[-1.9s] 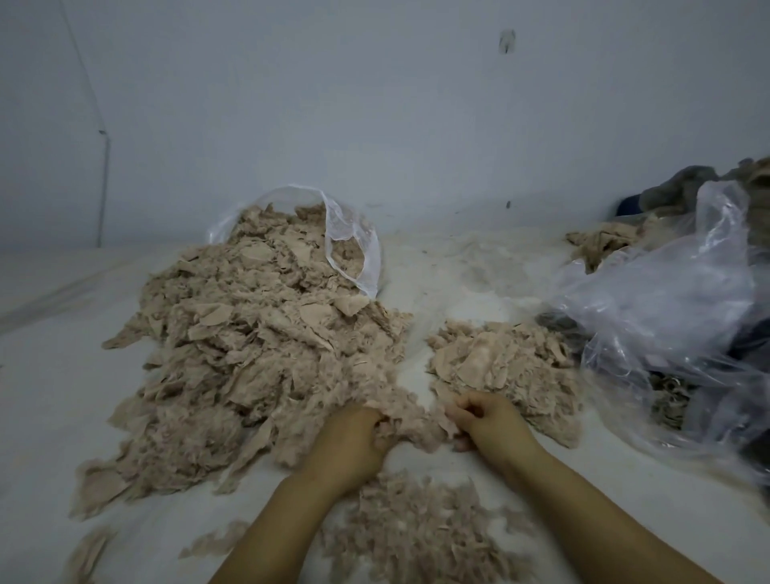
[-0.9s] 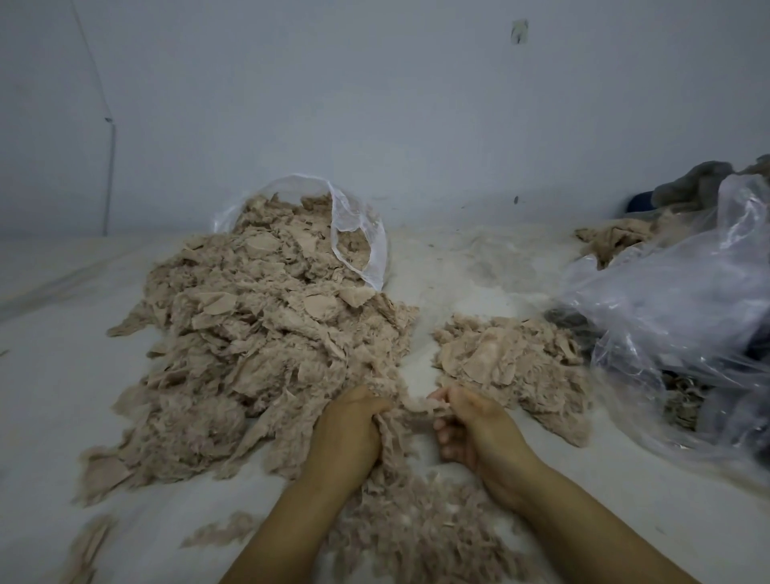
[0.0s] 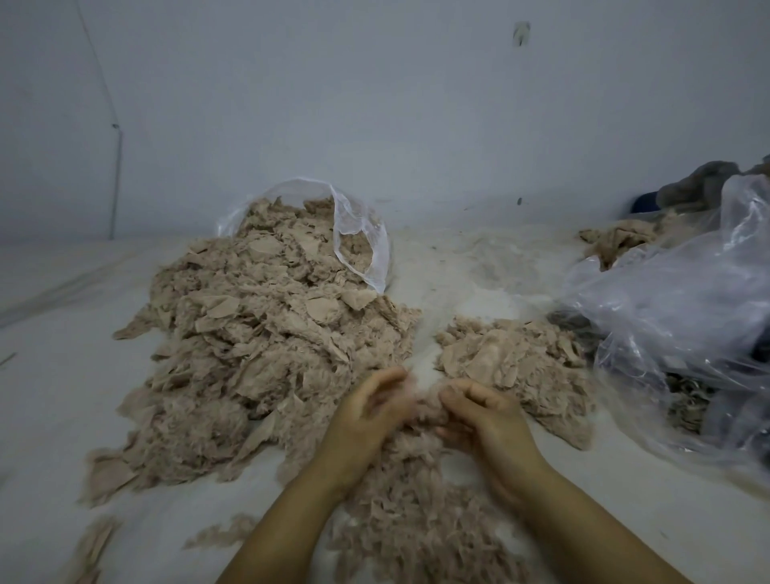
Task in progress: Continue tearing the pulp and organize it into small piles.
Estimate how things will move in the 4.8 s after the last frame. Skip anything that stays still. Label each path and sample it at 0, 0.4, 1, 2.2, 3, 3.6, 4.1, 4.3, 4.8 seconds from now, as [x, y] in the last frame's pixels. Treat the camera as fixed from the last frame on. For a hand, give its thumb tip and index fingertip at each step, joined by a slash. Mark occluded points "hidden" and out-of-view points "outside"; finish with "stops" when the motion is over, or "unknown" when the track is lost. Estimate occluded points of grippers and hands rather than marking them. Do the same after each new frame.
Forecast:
beige pulp piece: [426, 412] [421, 414] [454, 401] [439, 405] hidden hidden hidden hidden hidden
beige pulp piece: hidden hidden hidden hidden [403, 434] [403, 412] [402, 418] [417, 414] [409, 402]
left hand: [420, 403]/[417, 373] [422, 400]/[419, 395] [386, 392]/[386, 381] [435, 402]/[421, 392] [392, 427]/[410, 406] [400, 416]/[408, 371] [389, 391]/[399, 407] [389, 391]/[390, 411] [357, 380]/[368, 379]
right hand: [437, 392]/[429, 397] [420, 407]/[428, 409] [457, 386]/[459, 398] [431, 393]/[432, 400] [413, 435]/[409, 444] [415, 401]/[414, 412] [411, 408]/[413, 403] [428, 392]/[419, 402] [435, 387]/[437, 377]

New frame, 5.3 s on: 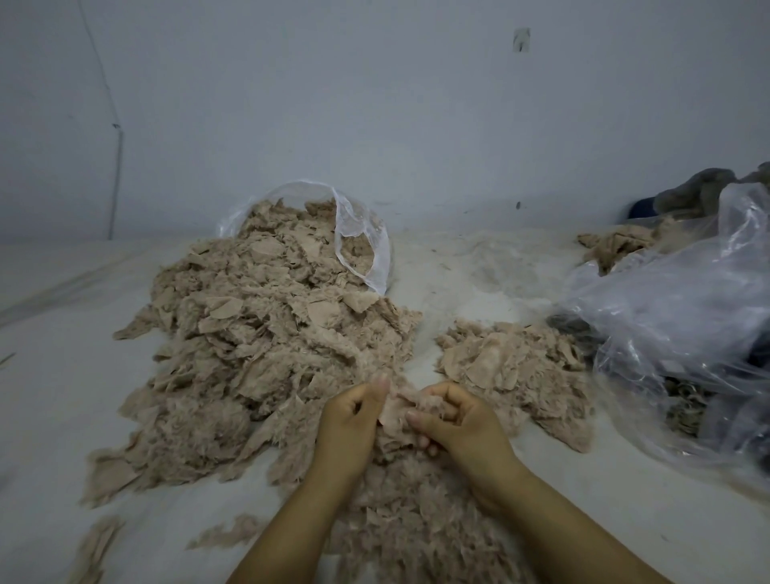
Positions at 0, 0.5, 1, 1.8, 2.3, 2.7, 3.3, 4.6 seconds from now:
beige pulp piece: [403, 414] [369, 391] [408, 414] [405, 421] [404, 412] [406, 416] [398, 432] [434, 402]
left hand: [390, 374]/[394, 415] [352, 367]/[367, 372] [391, 377]/[410, 400] [395, 402]/[406, 398] [386, 393]/[402, 388] [397, 392]/[394, 385] [365, 374]/[372, 400] [396, 410]/[398, 428]
right hand: [401, 416]/[410, 403] [397, 427]/[408, 449] [420, 389]/[421, 416] [412, 410]/[418, 405] [414, 401]/[418, 403] [421, 401]/[422, 411] [412, 396]/[422, 425] [449, 377]/[448, 386]

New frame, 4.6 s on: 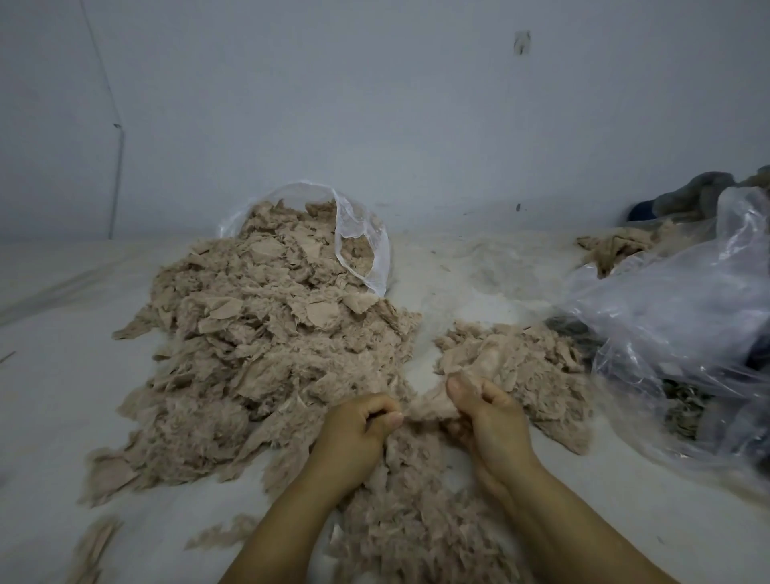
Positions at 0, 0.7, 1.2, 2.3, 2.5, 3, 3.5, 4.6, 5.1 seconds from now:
beige pulp piece: hidden [411, 424] [395, 409] [417, 411] [421, 413] [414, 422] [416, 419] [426, 419] hidden
left hand: [395, 411]/[397, 430] [407, 444]/[407, 425] [367, 383]/[355, 419] [410, 413]/[414, 383] [420, 420]/[420, 399] [398, 408]/[413, 407] [403, 406]/[413, 404] [403, 413]/[406, 426] [410, 413]/[402, 397]
right hand: [448, 379]/[447, 387] [427, 407]/[439, 420] [414, 436]/[417, 426] [420, 404]/[417, 394] [428, 398]/[428, 395] [413, 413]/[420, 401] [411, 413]/[427, 415] [448, 386]/[458, 393] [408, 432]/[419, 432]

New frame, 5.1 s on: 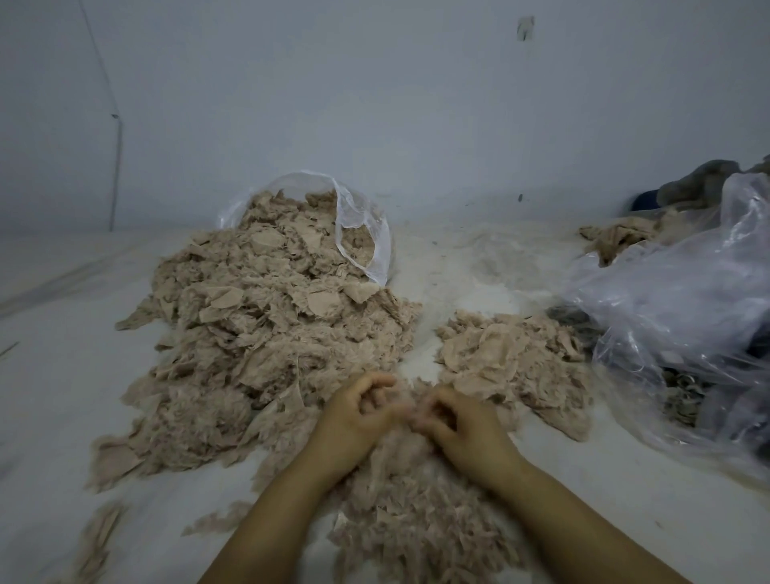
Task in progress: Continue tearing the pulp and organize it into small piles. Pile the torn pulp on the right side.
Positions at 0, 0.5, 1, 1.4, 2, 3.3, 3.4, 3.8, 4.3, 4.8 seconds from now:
beige pulp clump: [407, 407] [404, 408] [416, 411] [432, 405] [408, 405] [407, 425] [405, 425] [410, 417] [399, 412] [445, 395]
left hand: [410, 401]/[403, 385] [377, 393]/[371, 357] [392, 380]/[378, 378] [413, 394]/[404, 368] [397, 378]/[404, 394] [399, 385]/[408, 397] [393, 385]/[400, 397] [392, 380]/[402, 395] [385, 363]/[395, 382] [347, 355]/[366, 366]
right hand: [409, 420]/[419, 419] [424, 397]/[428, 406] [437, 379]/[442, 401] [440, 376]/[418, 392] [431, 380]/[421, 398] [414, 402]/[416, 413] [414, 400]/[417, 412] [436, 378]/[432, 384] [403, 390]/[417, 408] [453, 362]/[457, 385]

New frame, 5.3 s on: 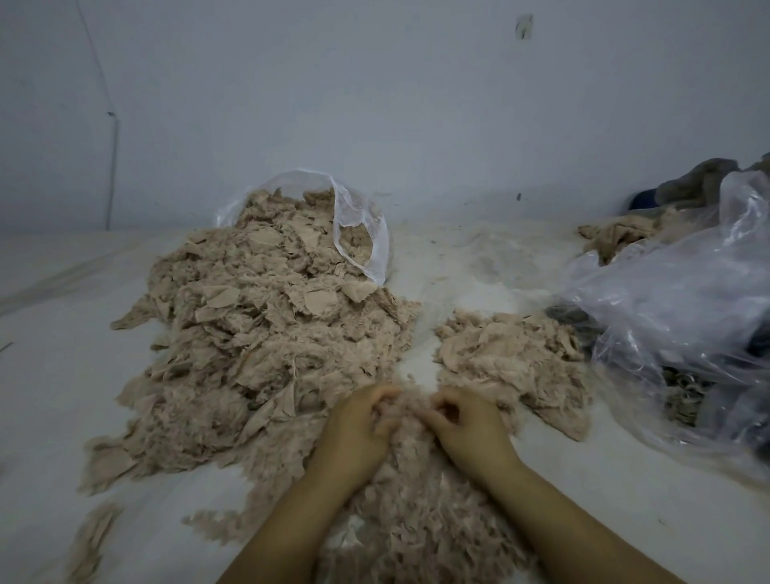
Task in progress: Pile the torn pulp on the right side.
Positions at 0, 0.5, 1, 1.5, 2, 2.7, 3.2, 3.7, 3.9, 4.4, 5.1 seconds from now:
beige pulp clump: [407, 407] [421, 400] [406, 403] [415, 408] [418, 409] [432, 403] [446, 393] [460, 377] [451, 380] [502, 356] [504, 360]
beige pulp piece: hidden hidden hidden hidden hidden hidden hidden hidden hidden [405, 412] [423, 412]
left hand: [397, 410]/[402, 386] [413, 411]/[414, 402] [409, 417]/[403, 370] [411, 424]/[420, 396] [417, 402]/[403, 367] [427, 405]/[415, 391] [415, 405]/[403, 413] [406, 397]/[412, 409] [424, 408]/[421, 399] [397, 394]/[403, 409] [419, 423]/[409, 414]
right hand: [413, 405]/[427, 416] [438, 375]/[437, 375] [423, 401]/[413, 402] [451, 408]/[429, 422] [434, 398]/[427, 400] [428, 384]/[428, 387] [449, 374]/[459, 378] [469, 359]/[482, 364] [452, 363]/[463, 365] [490, 354]/[513, 344] [434, 374]/[451, 398]

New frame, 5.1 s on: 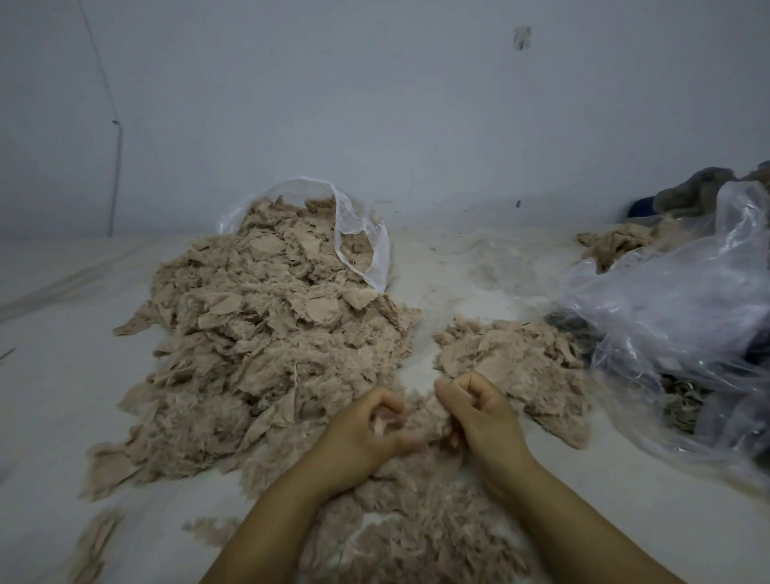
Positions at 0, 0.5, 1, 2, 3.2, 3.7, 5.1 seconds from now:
beige pulp piece: [423, 418] [427, 416] [449, 416] [420, 432] [425, 424] [421, 411] [420, 421]
left hand: [419, 429]/[409, 420] [407, 429]/[404, 438] [409, 419]/[408, 401] [409, 399]/[413, 394] [410, 406]/[415, 410] [415, 402]/[401, 406] [423, 409]/[422, 392]
right hand: [434, 381]/[451, 404] [443, 379]/[456, 401] [443, 379]/[449, 400] [408, 411]/[414, 411] [422, 392]/[417, 402] [408, 418]/[406, 389] [417, 397]/[419, 415]

